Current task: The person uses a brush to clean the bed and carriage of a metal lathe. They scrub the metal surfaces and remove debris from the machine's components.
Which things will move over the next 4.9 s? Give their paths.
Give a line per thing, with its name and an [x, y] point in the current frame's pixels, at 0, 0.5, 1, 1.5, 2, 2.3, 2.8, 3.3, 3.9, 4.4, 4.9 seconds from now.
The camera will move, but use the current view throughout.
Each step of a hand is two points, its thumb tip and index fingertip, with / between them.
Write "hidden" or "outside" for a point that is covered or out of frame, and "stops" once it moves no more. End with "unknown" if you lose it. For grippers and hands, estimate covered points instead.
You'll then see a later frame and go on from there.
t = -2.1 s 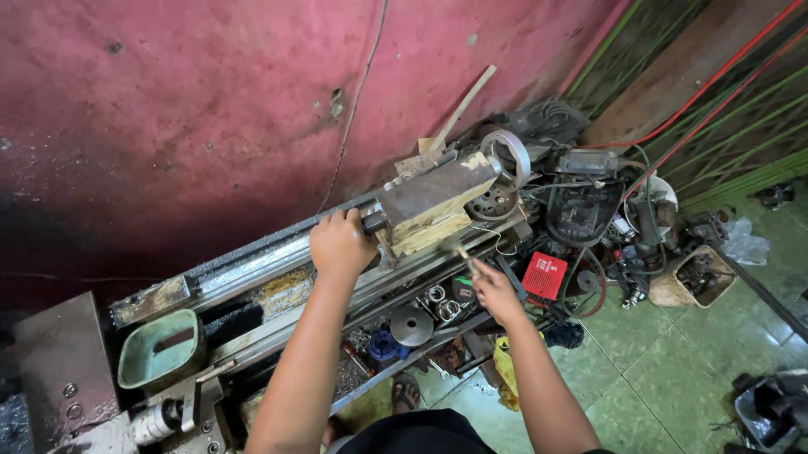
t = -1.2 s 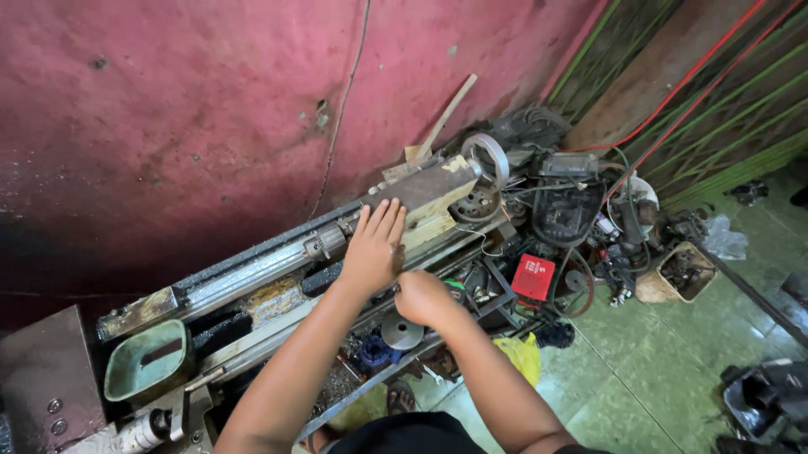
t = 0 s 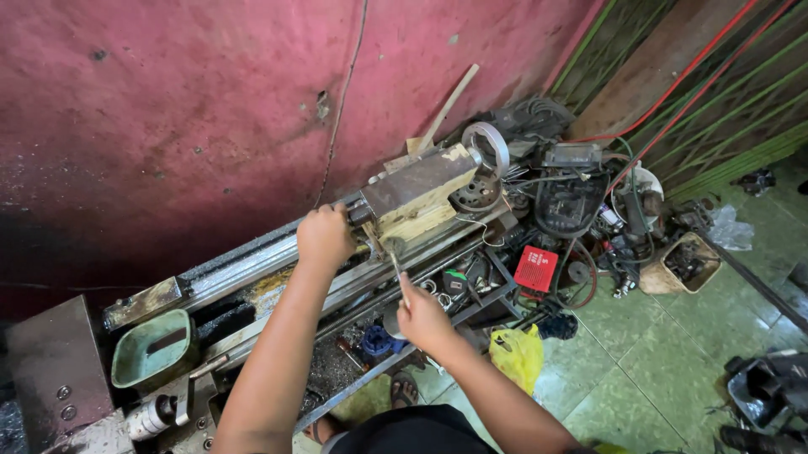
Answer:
small paintbrush with red-tipped handle: [398, 265] [427, 276] [468, 245] [386, 297] [476, 250] [423, 278] [374, 308] [312, 355] [266, 342] [258, 337] [355, 277]
left hand: [342, 230]/[338, 217] [359, 244]/[343, 232] [354, 234]/[352, 235] [355, 232]/[355, 230] [353, 220]/[350, 213] [358, 223]/[350, 215] [308, 248]/[309, 242] [263, 349]/[252, 340] [220, 368]/[211, 371] [210, 373]/[205, 380] [206, 368]/[205, 380]
right hand: [399, 311]/[397, 279] [437, 303]/[433, 276] [458, 275]/[468, 253] [398, 328]/[392, 309] [471, 283]/[476, 263] [425, 303]/[427, 285] [381, 335]/[383, 313] [321, 373]/[313, 355] [283, 354]/[268, 341] [258, 339]/[256, 335] [356, 272]/[360, 268]

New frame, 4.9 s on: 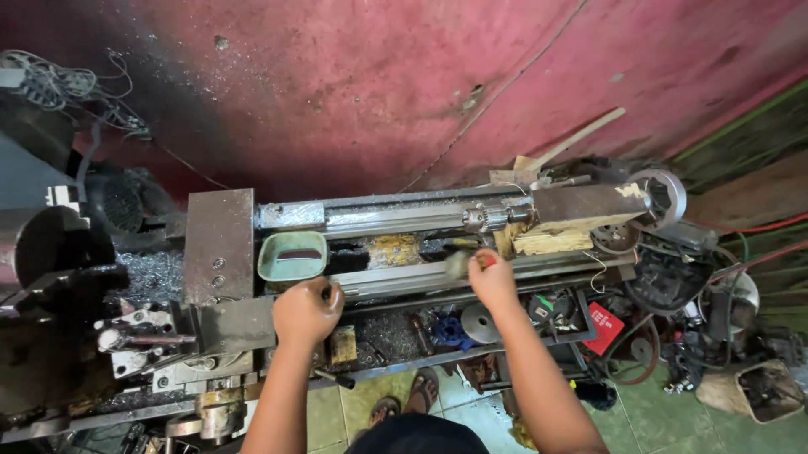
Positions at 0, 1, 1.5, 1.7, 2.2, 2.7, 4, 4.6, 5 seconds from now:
small paintbrush with red-tipped handle: [467, 264] [374, 292] [393, 284] [431, 280] [483, 289] [359, 325] [573, 305] [493, 307] [440, 323]
left hand: [336, 290]/[327, 300] [337, 290]/[332, 293] [333, 291]/[328, 294] [331, 291]/[327, 292] [333, 291]/[327, 292] [330, 289]/[321, 293] [390, 316]/[388, 288] [390, 320]/[385, 291] [382, 334]/[376, 310]
right hand: [470, 260]/[473, 257] [364, 291]/[361, 286] [396, 283]/[394, 280] [437, 280]/[435, 279] [473, 296]/[474, 285] [355, 338]/[349, 322] [570, 305]/[585, 300] [486, 309]/[501, 298] [433, 323]/[448, 306]

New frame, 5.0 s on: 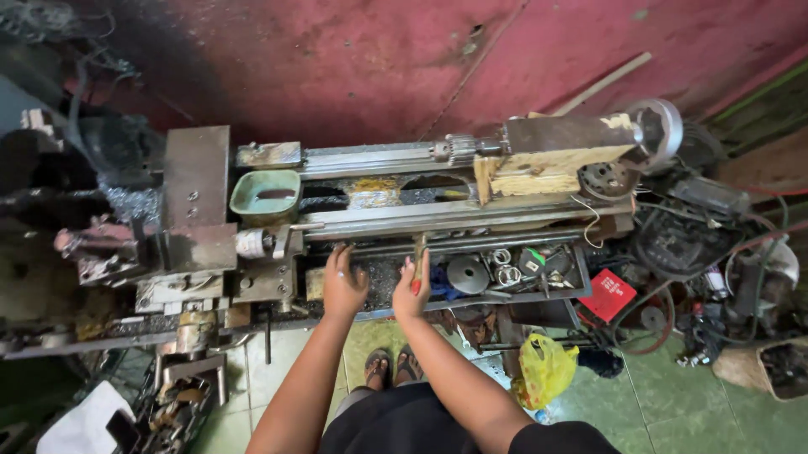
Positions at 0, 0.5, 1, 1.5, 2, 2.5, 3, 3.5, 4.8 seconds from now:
small paintbrush with red-tipped handle: [419, 264] [361, 267] [333, 269] [334, 271] [350, 261] [394, 259] [417, 255] [441, 254] [515, 252]
left hand: [359, 270]/[352, 246] [343, 275]/[342, 269] [321, 277]/[326, 270] [331, 282]/[330, 276] [332, 289]/[330, 273] [338, 289]/[332, 264] [362, 285]/[349, 242] [399, 268]/[387, 225] [456, 261]/[469, 228]
right hand: [412, 263]/[428, 248] [355, 274]/[365, 252] [329, 275]/[326, 254] [337, 281]/[326, 269] [352, 268]/[341, 257] [392, 265]/[384, 252] [415, 262]/[409, 249] [437, 260]/[433, 246] [510, 253]/[511, 241]

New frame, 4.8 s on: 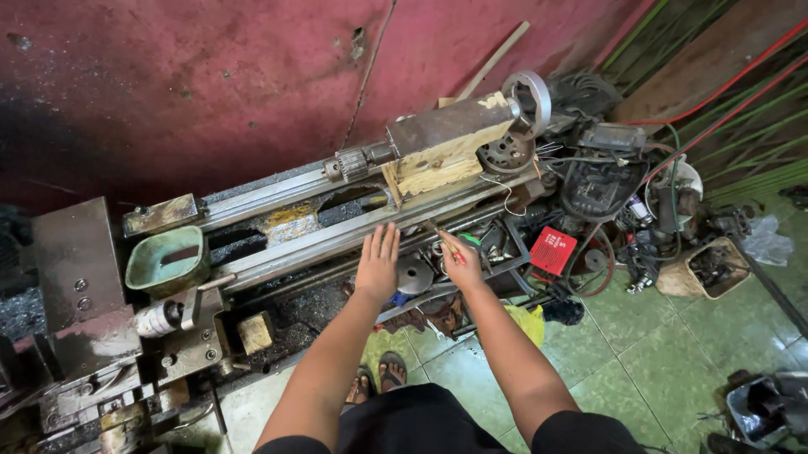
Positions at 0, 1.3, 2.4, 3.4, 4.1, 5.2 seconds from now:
small paintbrush with red-tipped handle: [447, 243] [470, 239] [499, 222] [411, 249] [380, 270] [290, 310]
left hand: [393, 269]/[397, 233] [445, 245]/[457, 220] [427, 251]/[438, 223] [375, 270]/[380, 240] [368, 273]/[367, 248] [283, 304]/[265, 276]
right hand: [443, 246]/[439, 234] [461, 238]/[462, 230] [494, 223]/[503, 213] [403, 247]/[409, 234] [375, 265]/[376, 250] [285, 314]/[274, 303]

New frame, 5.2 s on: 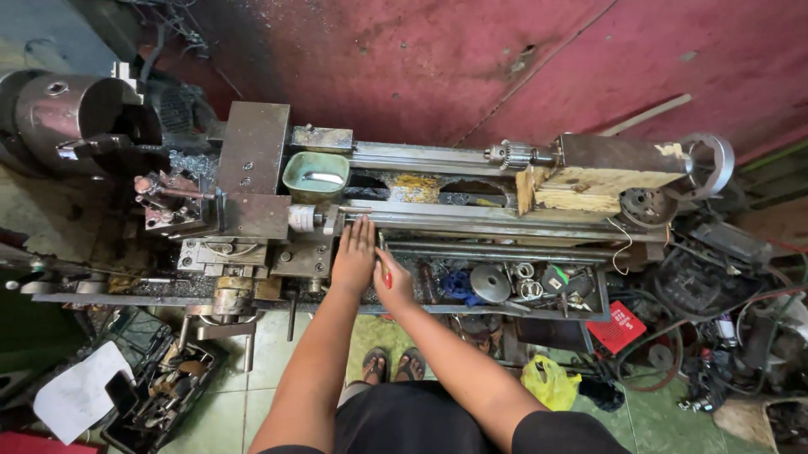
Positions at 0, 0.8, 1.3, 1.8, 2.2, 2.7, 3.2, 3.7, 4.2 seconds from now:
small paintbrush with red-tipped handle: [384, 261] [379, 259] [373, 245] [396, 243] [427, 246] [469, 252] [518, 258] [554, 259] [593, 264]
left hand: [374, 255]/[371, 224] [364, 262]/[361, 215] [361, 255]/[348, 212] [366, 264]/[363, 218] [367, 267]/[363, 221] [365, 265]/[365, 221] [439, 264]/[425, 230] [511, 273]/[512, 237] [539, 287]/[556, 252]
right hand: [378, 263]/[374, 249] [375, 262]/[370, 243] [371, 253]/[366, 239] [399, 253]/[393, 242] [430, 259]/[425, 246] [473, 262]/[470, 250] [518, 266]/[519, 253] [555, 270]/[558, 259] [591, 271]/[596, 259]

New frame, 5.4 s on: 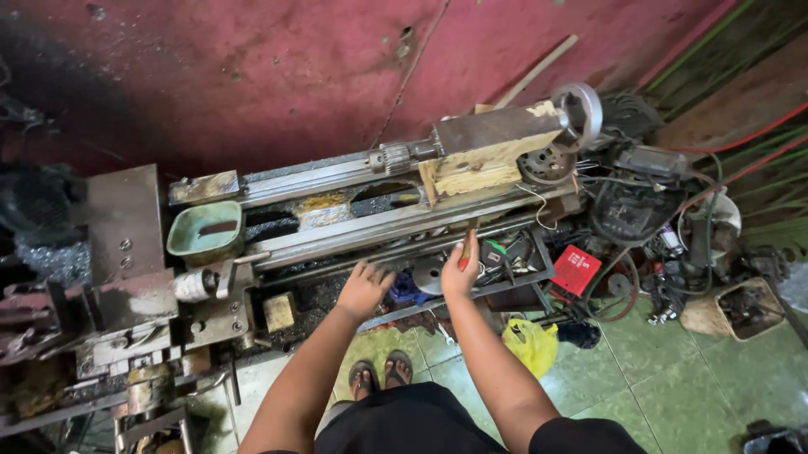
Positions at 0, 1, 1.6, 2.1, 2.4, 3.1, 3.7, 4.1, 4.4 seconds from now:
small paintbrush with red-tipped handle: [468, 245] [358, 277] [306, 293] [318, 282] [355, 275] [435, 263] [478, 255] [508, 239] [529, 233]
left hand: [384, 287]/[392, 275] [328, 288]/[308, 248] [303, 293]/[276, 261] [315, 285]/[287, 259] [349, 275]/[328, 248] [414, 268]/[418, 233] [455, 253]/[463, 222] [478, 252]/[487, 225] [453, 275]/[449, 273]
right hand: [462, 242]/[473, 229] [351, 280]/[354, 257] [301, 300]/[293, 282] [312, 287]/[301, 278] [353, 278]/[341, 268] [430, 263]/[422, 253] [473, 252]/[468, 243] [503, 241]/[503, 231] [521, 241]/[531, 228]

